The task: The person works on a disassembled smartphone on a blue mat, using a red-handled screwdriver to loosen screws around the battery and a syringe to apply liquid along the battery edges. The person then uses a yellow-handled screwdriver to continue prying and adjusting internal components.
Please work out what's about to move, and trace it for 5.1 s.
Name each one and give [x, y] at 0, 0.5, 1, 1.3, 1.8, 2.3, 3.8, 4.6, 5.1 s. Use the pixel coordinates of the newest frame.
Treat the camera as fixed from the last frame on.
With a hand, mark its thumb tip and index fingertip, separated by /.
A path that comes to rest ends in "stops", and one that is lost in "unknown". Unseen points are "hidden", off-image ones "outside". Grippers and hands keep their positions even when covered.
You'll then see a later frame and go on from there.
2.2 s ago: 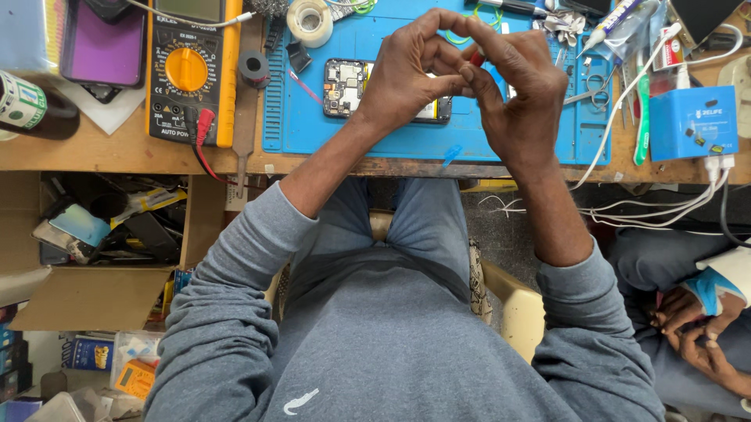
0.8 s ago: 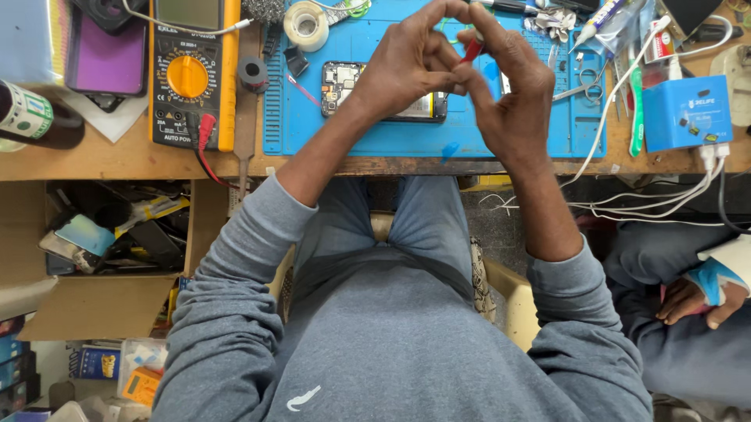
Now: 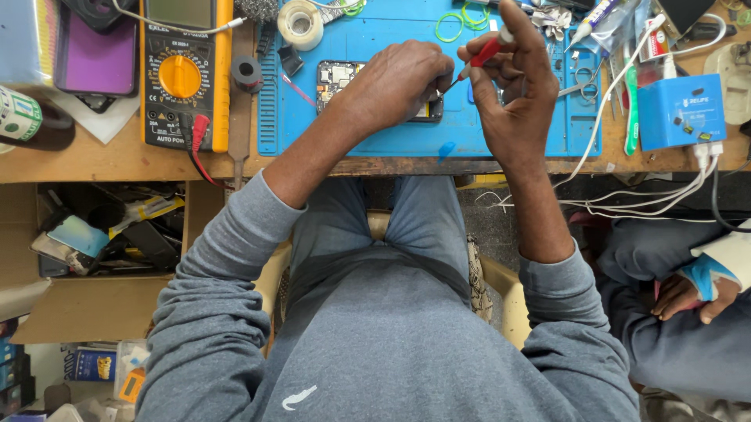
red-handled screwdriver: [482, 55] [519, 77] [501, 80] [476, 90] [474, 93] [458, 88] [457, 78] [468, 84] [490, 81]
left hand: [433, 92]/[434, 87] outside [397, 57]/[404, 12] [405, 126]/[423, 50] [403, 124]/[423, 53] [403, 130]/[425, 61] [457, 101]/[457, 30] [419, 115]/[426, 107] [430, 118]/[429, 111]
right hand: [469, 66]/[507, 17] [506, 79]/[567, 47] [485, 87]/[544, 54] [462, 98]/[508, 57] [456, 100]/[505, 61] [441, 101]/[463, 51] [447, 88]/[461, 43] [453, 98]/[482, 47] [473, 95]/[531, 45]

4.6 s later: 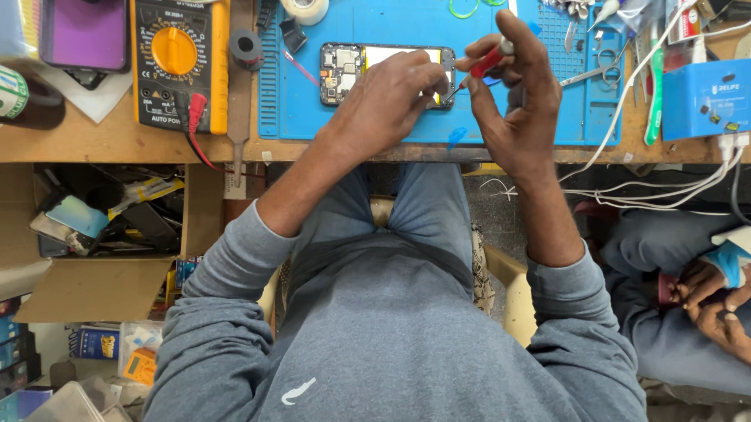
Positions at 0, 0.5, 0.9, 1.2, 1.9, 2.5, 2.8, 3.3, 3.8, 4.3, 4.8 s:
red-handled screwdriver: [483, 64] [507, 61] [552, 67] [543, 68] [504, 72] [489, 88] [484, 82] [474, 77] [473, 79] [476, 61] [486, 58]
left hand: [429, 97]/[436, 89] [439, 100]/[439, 93] [432, 70]/[435, 55] outside [418, 118]/[435, 35] [420, 121]/[431, 43] [422, 123]/[432, 42] [430, 115]/[447, 38] [469, 93]/[472, 33] [470, 87]/[470, 9] [480, 86]/[482, 4]
right hand: [465, 79]/[501, 24] [487, 77]/[555, 22] [524, 79]/[610, 41] [518, 79]/[597, 44] [483, 80]/[546, 40] [461, 95]/[513, 54] [458, 92]/[503, 48] [455, 104]/[484, 46] [466, 90]/[480, 44] [475, 77]/[491, 22] [470, 75]/[492, 23]

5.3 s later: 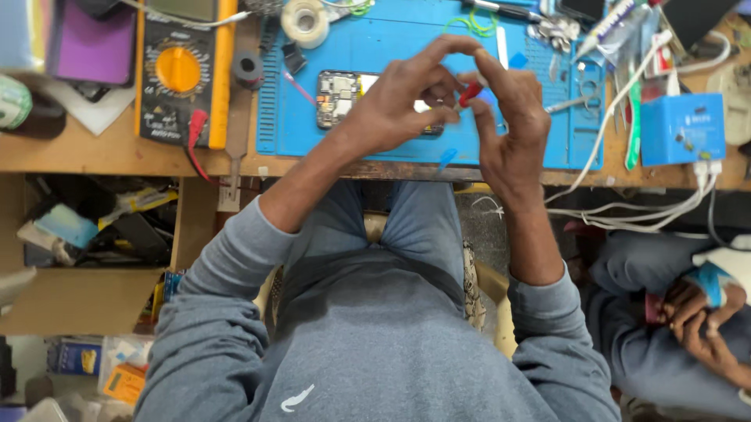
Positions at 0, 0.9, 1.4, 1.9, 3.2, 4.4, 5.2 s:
red-handled screwdriver: [469, 93] [495, 99] [530, 97] [503, 71] [525, 83] stops
left hand: [471, 129]/[479, 47] [437, 125]/[438, 118] outside [412, 63]/[417, 18] [409, 139]/[411, 64] stops
right hand: [464, 101]/[479, 60] [475, 107]/[526, 58] [509, 100]/[583, 71] [485, 81]/[548, 51] [451, 83]/[424, 41] [445, 79]/[417, 42] [440, 89]/[431, 63]

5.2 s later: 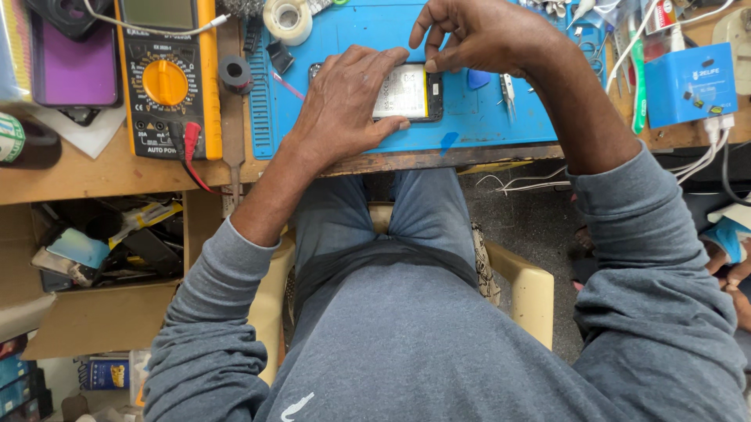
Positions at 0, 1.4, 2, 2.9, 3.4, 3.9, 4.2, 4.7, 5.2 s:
small black phone speaker cover: [434, 91] [527, 44] stops
left hand: [403, 127]/[403, 50] [384, 128]/[376, 52] [387, 141]/[381, 75] [391, 123]/[399, 85] [344, 46]/[342, 10] [346, 125]/[310, 34] [351, 127]/[307, 36] stops
right hand: [432, 71]/[419, 45] [537, 66]/[541, 47] [531, 124]/[537, 110] [492, 109]/[498, 92] [482, 102]/[487, 88] [384, 75]/[330, 54] [376, 80]/[324, 68] [371, 85]/[317, 81] [381, 67]/[335, 65]

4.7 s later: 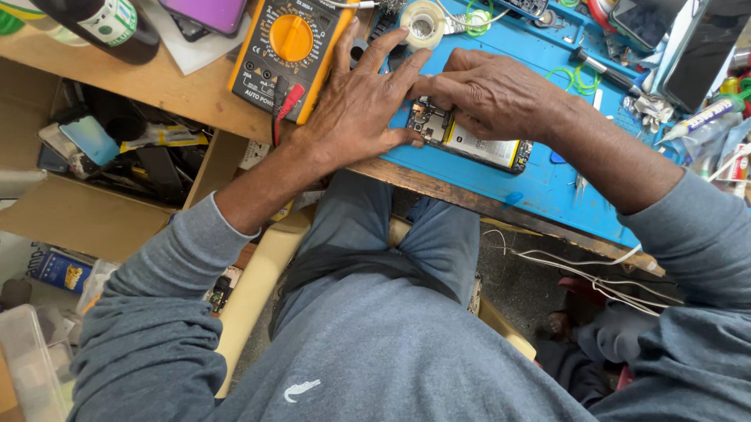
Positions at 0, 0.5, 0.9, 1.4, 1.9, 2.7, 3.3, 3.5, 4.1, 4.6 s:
opened smartphone with exposed battery: [469, 132] [469, 132] [469, 132] [469, 132] [469, 132] [468, 128] [496, 124] [495, 157] [630, 207] [637, 226]
left hand: [417, 143]/[425, 45] [422, 143]/[426, 45] [422, 142]/[426, 45] [426, 149]/[426, 52] [424, 147]/[424, 46] [420, 141]/[431, 47] [416, 169]/[431, 99] [420, 170]/[436, 106] [396, 182]/[388, 145] [394, 185]/[390, 156]
right hand: [456, 114]/[412, 91] [473, 103]/[437, 85] [465, 110]/[430, 95] [464, 116]/[430, 99] [481, 93]/[437, 68] [462, 87]/[465, 59] [489, 170]/[537, 86] [480, 195]/[542, 136] [608, 250]/[626, 213] [622, 286]/[630, 249]

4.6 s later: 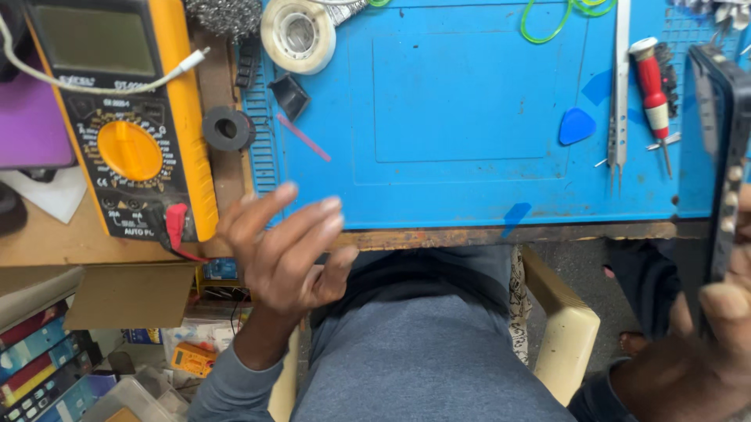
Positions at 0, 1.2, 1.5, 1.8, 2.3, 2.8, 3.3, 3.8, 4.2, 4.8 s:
opened smartphone with exposed battery: [722, 188] [466, 121] [457, 131] [455, 136] [452, 136] [442, 141] [446, 107] [456, 120] stops
left hand: [355, 249]/[336, 217] [391, 198]/[379, 156] [404, 188]/[405, 133] [435, 152]/[443, 90] [431, 166]/[439, 105] [413, 165]/[432, 107] [436, 139]/[438, 56] [437, 173]/[462, 107] [437, 175]/[455, 127] [438, 164]/[462, 119]
right hand: [703, 304]/[712, 225] [437, 173]/[525, 102] [460, 175]/[519, 119] [513, 165]/[541, 147] [498, 177]/[516, 163] [454, 227]/[477, 194] [427, 217]/[442, 187] [545, 210]/[573, 195] [630, 192]/[655, 185] outside

